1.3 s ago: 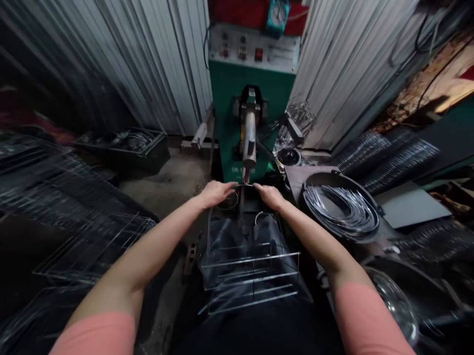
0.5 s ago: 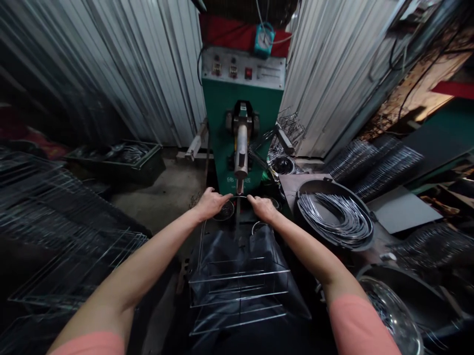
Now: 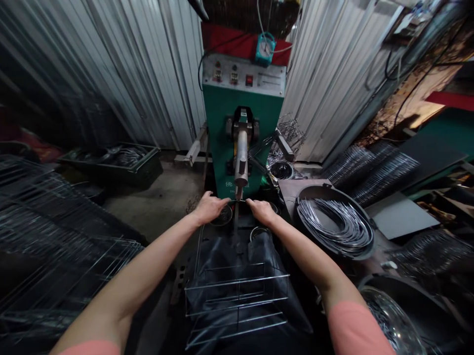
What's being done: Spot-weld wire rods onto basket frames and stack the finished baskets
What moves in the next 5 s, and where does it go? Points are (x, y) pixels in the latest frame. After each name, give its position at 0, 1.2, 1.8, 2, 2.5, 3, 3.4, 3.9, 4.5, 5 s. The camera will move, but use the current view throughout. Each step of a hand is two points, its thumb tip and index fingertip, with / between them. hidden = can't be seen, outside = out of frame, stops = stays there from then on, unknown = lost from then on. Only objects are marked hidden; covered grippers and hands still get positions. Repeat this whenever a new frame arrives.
wire basket with arched handle: (237, 283) (239, 284) (241, 276) (239, 276) (237, 277) (238, 272) (226, 296) (214, 281) (213, 259) (216, 261)
short wire piece: hidden hidden hidden hidden hidden hidden hidden hidden (331, 267) (253, 226)
left hand: (225, 204)/(229, 201) (227, 203)/(230, 203) (227, 203)/(230, 201) (227, 204)/(231, 201) (170, 286)/(180, 293) (203, 305)/(212, 297) (170, 350)/(171, 342) (206, 302)/(203, 298) (203, 268)/(199, 270) (208, 269)/(204, 272)
right hand: (251, 206)/(246, 202) (249, 205)/(246, 204) (254, 200)/(253, 211) (252, 202)/(255, 211) (292, 254)/(289, 257) (274, 308)/(275, 297) (256, 341)/(255, 337) (367, 323)/(366, 328) (330, 269)/(330, 271) (251, 224)/(252, 233)

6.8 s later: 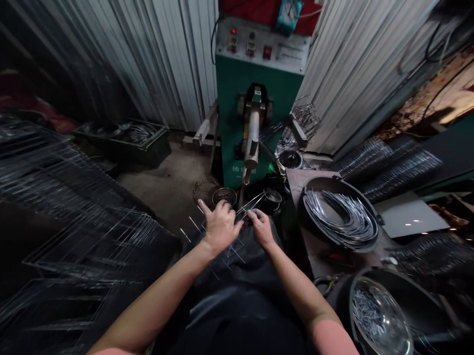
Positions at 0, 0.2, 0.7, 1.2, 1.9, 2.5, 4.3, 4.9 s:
wire basket with arched handle: (221, 240) (223, 239) (224, 222) (224, 213) (228, 210) (232, 212) hidden (229, 227)
short wire piece: (247, 212) (248, 210) (249, 196) (250, 186) hidden hidden hidden hidden
left hand: (243, 218)/(237, 217) (244, 216)/(237, 215) (247, 202)/(241, 200) (249, 192)/(242, 191) (245, 189)/(236, 191) (243, 191)/(237, 188) unknown
right hand: (248, 210)/(248, 220) (249, 208)/(248, 217) (251, 194)/(251, 201) (251, 184)/(251, 191) (244, 217)/(240, 225) (246, 216)/(240, 224) unknown

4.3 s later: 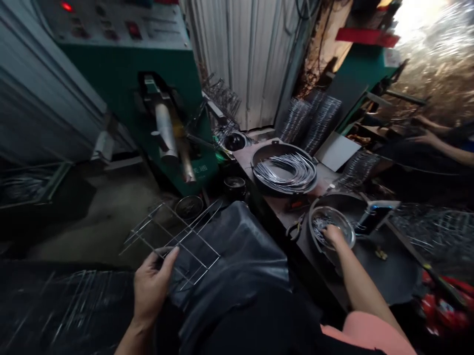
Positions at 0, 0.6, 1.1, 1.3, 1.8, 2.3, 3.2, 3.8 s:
wire basket with arched handle: hidden (176, 228) (172, 234) (172, 233) (174, 241) (175, 242) (170, 222) (169, 218)
short wire piece: hidden (261, 204) (200, 194) (197, 194) (190, 203) (194, 201) (190, 184) (189, 180)

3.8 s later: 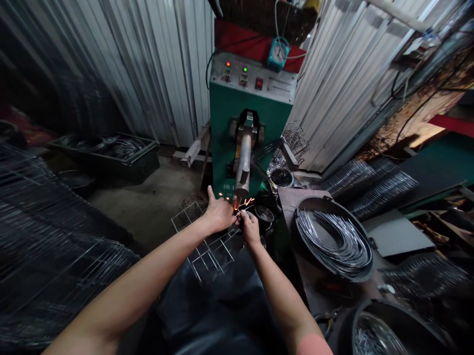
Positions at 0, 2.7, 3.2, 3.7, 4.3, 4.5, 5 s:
wire basket frame: hidden hidden hidden outside (218, 269) (226, 247) (235, 268)

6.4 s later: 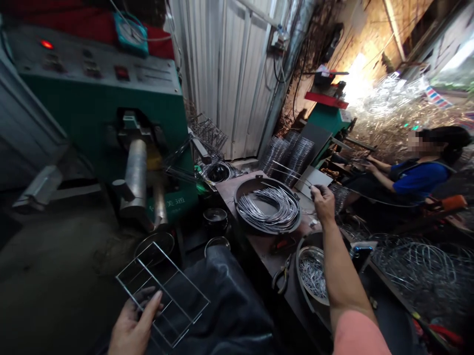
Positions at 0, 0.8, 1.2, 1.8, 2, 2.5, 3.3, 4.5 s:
wire basket frame: (163, 294) (152, 306) (100, 283) (122, 259) (126, 258) (130, 258) stops
U-shaped wire handle: (298, 182) (266, 206) (202, 250) (181, 234) (181, 234) (180, 231) (180, 226) (192, 222)
left hand: (163, 291)/(157, 289) (146, 302)/(145, 296) (93, 281)/(94, 279) (117, 256)/(118, 257) (119, 254)/(119, 254) (127, 251)/(125, 255) (128, 243)/(125, 248) (129, 240)/(126, 246)
right hand: (310, 186)/(305, 186) (286, 198)/(285, 197) (218, 229)/(223, 227) (198, 228)/(198, 229) (196, 227)/(196, 230) (197, 223)/(194, 223) (194, 215)/(192, 218) (210, 212)/(206, 207)

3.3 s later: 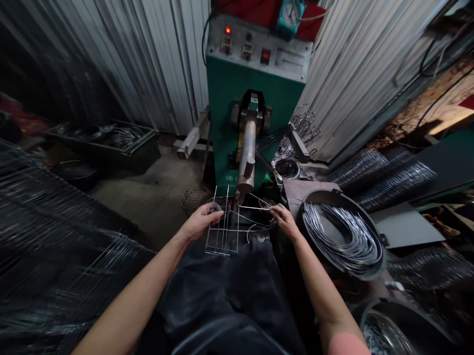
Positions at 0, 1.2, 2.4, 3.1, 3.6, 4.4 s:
wire basket frame: (224, 221) (223, 222) (225, 217) (227, 213) (227, 215) (184, 266)
U-shaped wire handle: (256, 214) (261, 212) (253, 206) (253, 204) (254, 206) (236, 215)
left hand: (225, 212)/(221, 214) (226, 210)/(221, 212) (224, 213)/(220, 216) (225, 208)/(221, 210) (225, 204)/(222, 207) (169, 258)/(167, 266)
right hand: (271, 210)/(266, 211) (279, 211)/(276, 205) (258, 211)/(256, 209) (257, 204)/(256, 204) (257, 201)/(255, 201) (293, 247)/(294, 226)

